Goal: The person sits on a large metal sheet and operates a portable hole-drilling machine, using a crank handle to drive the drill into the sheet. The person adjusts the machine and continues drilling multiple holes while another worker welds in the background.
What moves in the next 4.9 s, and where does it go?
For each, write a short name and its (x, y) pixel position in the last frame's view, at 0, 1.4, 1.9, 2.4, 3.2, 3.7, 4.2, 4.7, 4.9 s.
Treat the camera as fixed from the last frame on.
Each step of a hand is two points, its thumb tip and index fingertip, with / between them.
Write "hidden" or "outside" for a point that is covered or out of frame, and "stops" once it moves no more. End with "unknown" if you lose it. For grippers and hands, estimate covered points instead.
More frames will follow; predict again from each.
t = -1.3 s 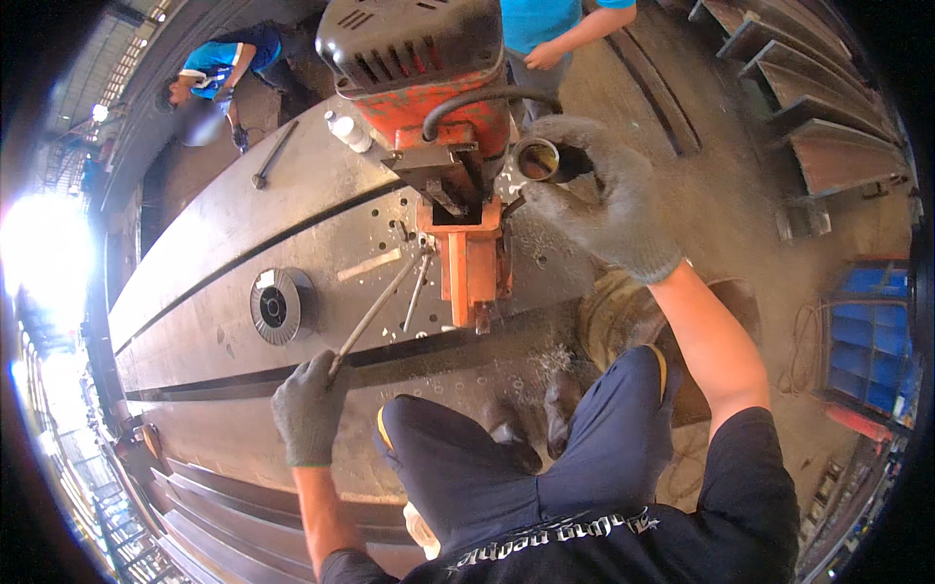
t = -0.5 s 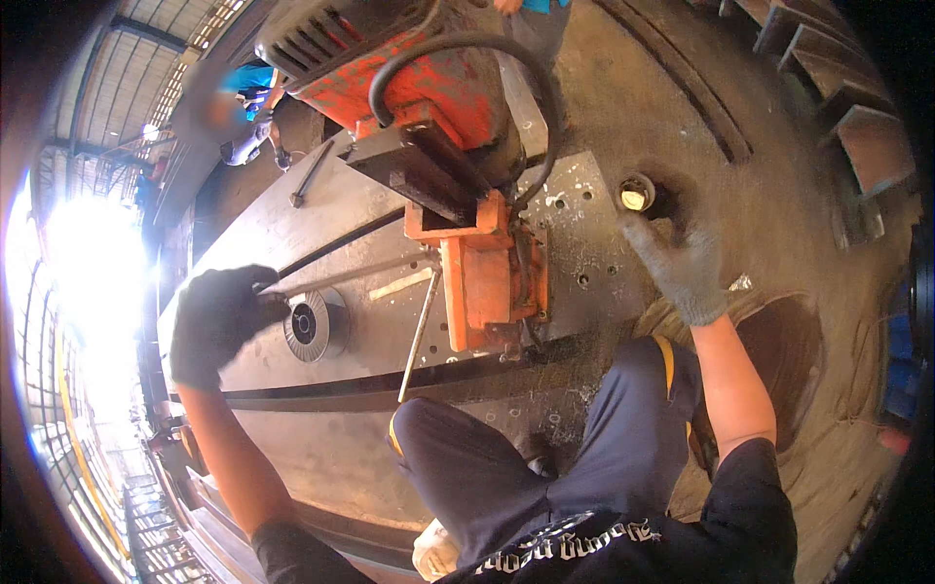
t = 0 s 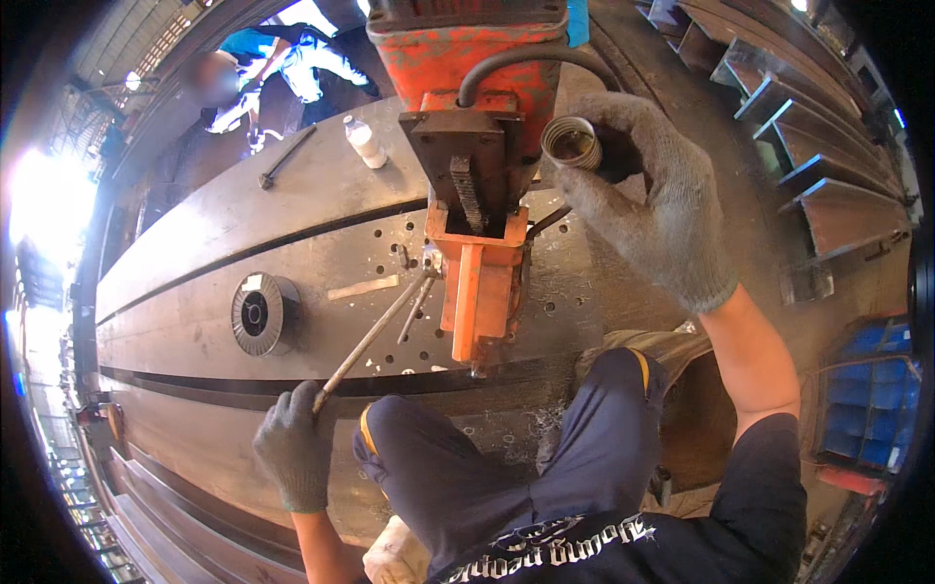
metal coil spring: (571, 143) (549, 99) (545, 98) (546, 99) (608, 103) (623, 268) (575, 309) (574, 308) (554, 307)
orange magnetic drill with crank handle: (470, 172) (496, 175) (497, 176) (499, 176) (488, 184) (465, 184) (464, 204) (441, 198) (439, 198)
left hand: (329, 402)/(311, 394) (345, 406)/(329, 401) (343, 406)/(329, 401) (347, 403)/(330, 401) (346, 403)/(329, 399) (297, 366)/(274, 363) (260, 292)/(248, 284) (236, 289)/(232, 274) (238, 287)/(235, 275)
right hand: (574, 173)/(576, 116) (550, 132)/(551, 67) (546, 133)/(546, 67) (549, 133)/(545, 66) (599, 126)/(612, 63) (614, 269)/(629, 255) (568, 313)/(577, 297) (569, 314)/(578, 298) (557, 311)/(564, 295)

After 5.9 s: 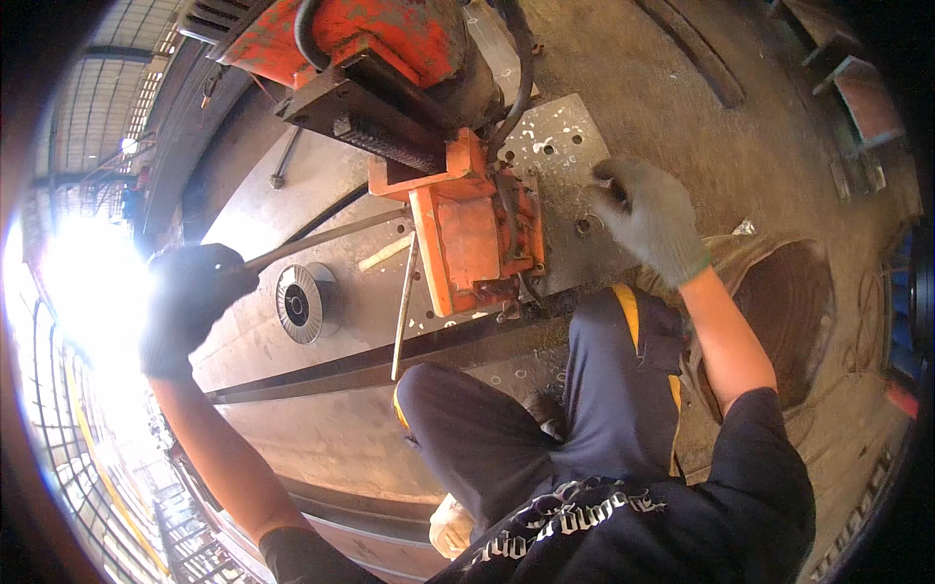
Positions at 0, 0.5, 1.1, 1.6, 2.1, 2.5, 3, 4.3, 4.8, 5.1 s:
orange magnetic drill with crank handle: (416, 143) (422, 133) (409, 140) (423, 122) (419, 129) (415, 140) (442, 133) (443, 127) (435, 141) (428, 145)
left hand: (248, 279)/(238, 274) (246, 199)/(230, 196) (192, 309)/(191, 288) (426, 335)/(419, 322) (351, 337)/(343, 323) (295, 216)/(282, 230) (292, 109)/(274, 121) (337, 84)/(317, 50) (375, 368)/(392, 369) (324, 376)/(335, 390)
right hand: (588, 206)/(599, 184) (383, 420)/(361, 395) (198, 290)/(197, 281) (223, 131)/(229, 115) (371, 392)/(341, 357) (428, 365)/(416, 346) (432, 312)/(419, 287) (422, 352)/(419, 344) (400, 381)/(392, 366) (383, 366)/(371, 344)

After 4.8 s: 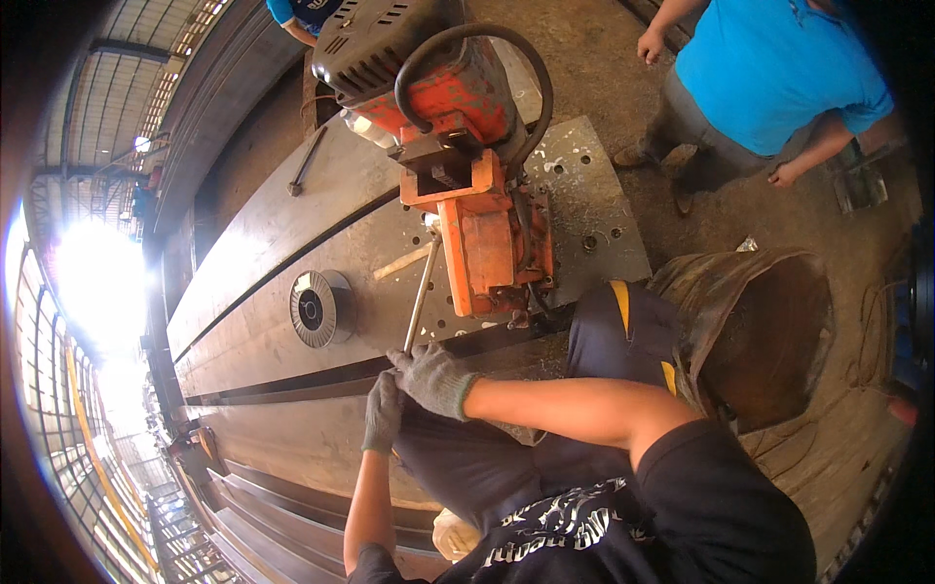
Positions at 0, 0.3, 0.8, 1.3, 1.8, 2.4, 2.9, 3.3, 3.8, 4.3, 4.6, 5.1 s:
orange magnetic drill with crank handle: (450, 161) (447, 166) (462, 160) (470, 157) (444, 160) (480, 146) (468, 153) (446, 161) (452, 158) (439, 159) (424, 159) (430, 154)
left hand: (388, 372)/(405, 374) (342, 375)/(351, 390) (397, 382)/(390, 377) (436, 362)/(439, 355) (246, 300)/(250, 293) (465, 304)/(458, 298) (422, 392)/(416, 385) (229, 263)/(241, 270) (343, 398)/(346, 386) (450, 341)/(442, 326) (433, 336)/(434, 327) (432, 349)/(442, 341)
right hand: (412, 385)/(405, 371) (404, 363)/(393, 342) (442, 323)/(451, 312) (452, 317)/(459, 308) (444, 316)/(448, 308) (450, 323)/(458, 316) (451, 321)/(455, 313) (449, 316)/(451, 311) (447, 324)/(455, 318) (441, 322)/(444, 316) (422, 317)/(423, 312) (430, 318)/(433, 313)

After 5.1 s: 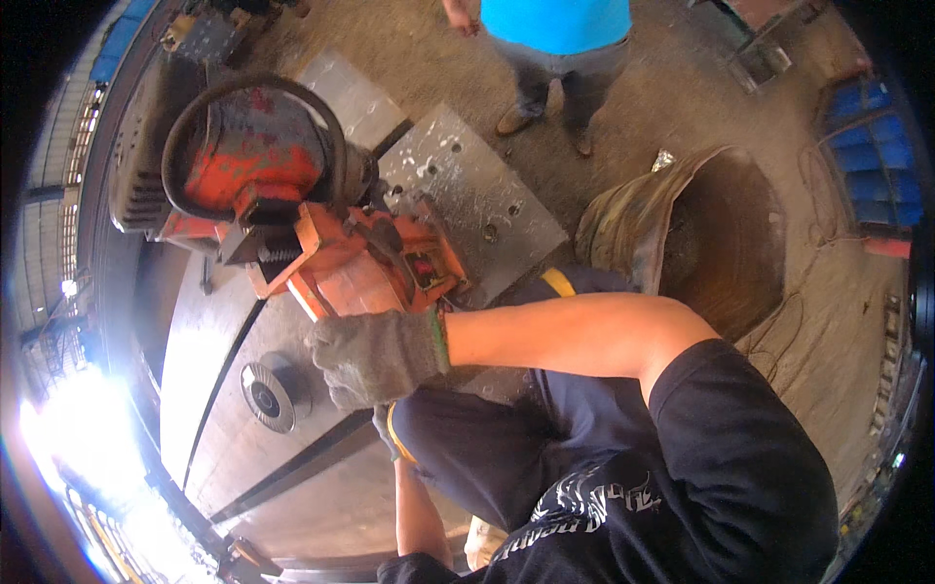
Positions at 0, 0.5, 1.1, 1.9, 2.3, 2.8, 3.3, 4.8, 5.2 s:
left hand: (382, 402)/(388, 389) (370, 400)/(365, 401) (352, 454)/(346, 462) (283, 480)/(270, 479) (260, 475)/(244, 466) (279, 479)/(264, 474) (267, 477)/(250, 472) (181, 426)/(165, 411) (180, 429)/(151, 426)
right hand: (347, 391)/(348, 386) (341, 396)/(336, 391) (341, 402)/(339, 396) (338, 394)/(337, 388) (331, 397)/(332, 391) (331, 392)/(337, 387) (323, 396)/(328, 389) (314, 399)/(312, 385) (321, 402)/(319, 391)

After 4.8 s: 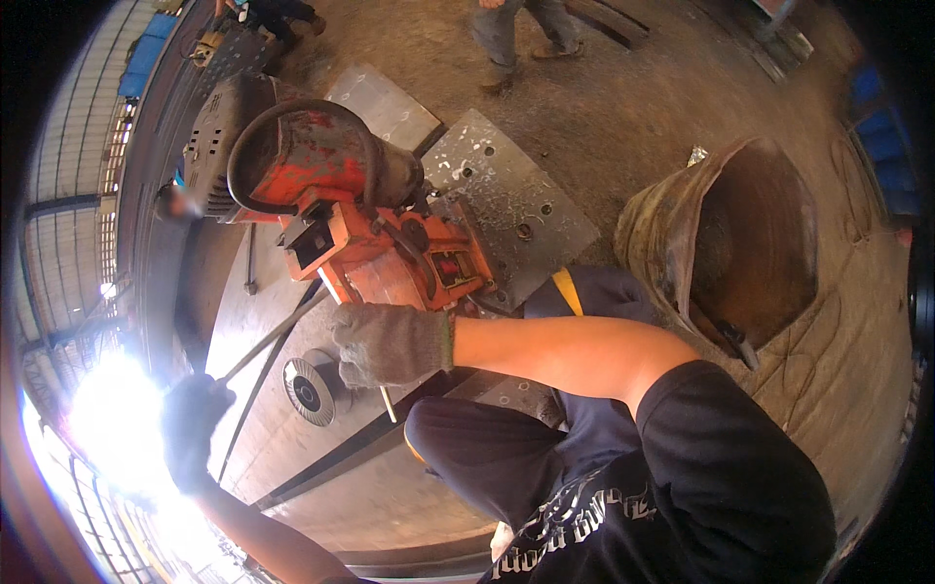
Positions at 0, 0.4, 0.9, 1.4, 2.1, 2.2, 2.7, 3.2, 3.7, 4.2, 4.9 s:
orange magnetic drill with crank handle: (336, 216) (334, 216) (330, 224) (327, 228) (335, 215) (332, 214) (327, 217) (335, 214) (333, 212) (315, 225) (339, 207)
left hand: (222, 402)/(208, 388) (221, 405)/(193, 402) (383, 399)/(388, 394) (371, 401)/(373, 401) (265, 378)/(254, 388) (247, 350)/(232, 363) (223, 247)/(210, 254) (272, 242)/(251, 242) (286, 246)/(266, 228) (335, 374)/(333, 376) (425, 309)/(412, 310)
right hand: (352, 377)/(351, 365) (359, 381)/(357, 371) (368, 378)/(364, 374) (361, 376)/(360, 372) (369, 375)/(369, 373) (370, 375)/(369, 372) (370, 370)/(370, 361) (376, 361)/(361, 355) (381, 456)/(361, 449) (383, 396)/(367, 382) (381, 382)/(349, 379)

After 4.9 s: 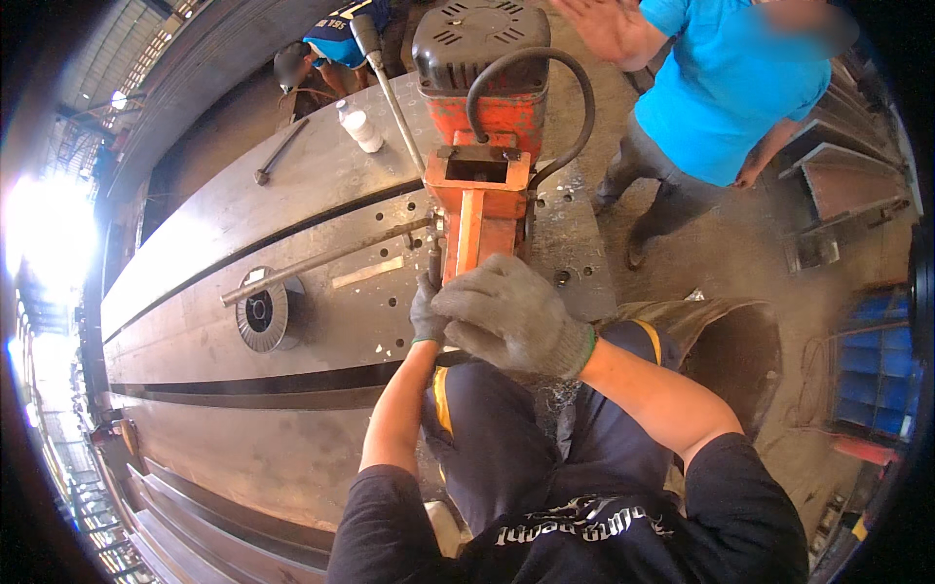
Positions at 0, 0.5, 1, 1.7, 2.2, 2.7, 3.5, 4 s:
orange magnetic drill with crank handle: (482, 153) (515, 156) (528, 152) (520, 154) (543, 145) (530, 152) (514, 153) (473, 159)
left hand: (459, 289)/(445, 282) (420, 315)/(404, 309) (475, 279)/(461, 276) (421, 337)/(400, 342) (469, 270)/(458, 272) (368, 293)/(366, 288) outside/(357, 2) outside/(365, 3)
right hand: (470, 321)/(456, 298) (483, 308)/(466, 290) (483, 308)/(470, 294) (489, 310)/(473, 294) (385, 303)/(361, 249) (335, 350)/(347, 326) (386, 360)/(364, 338) (624, 288)/(631, 276)

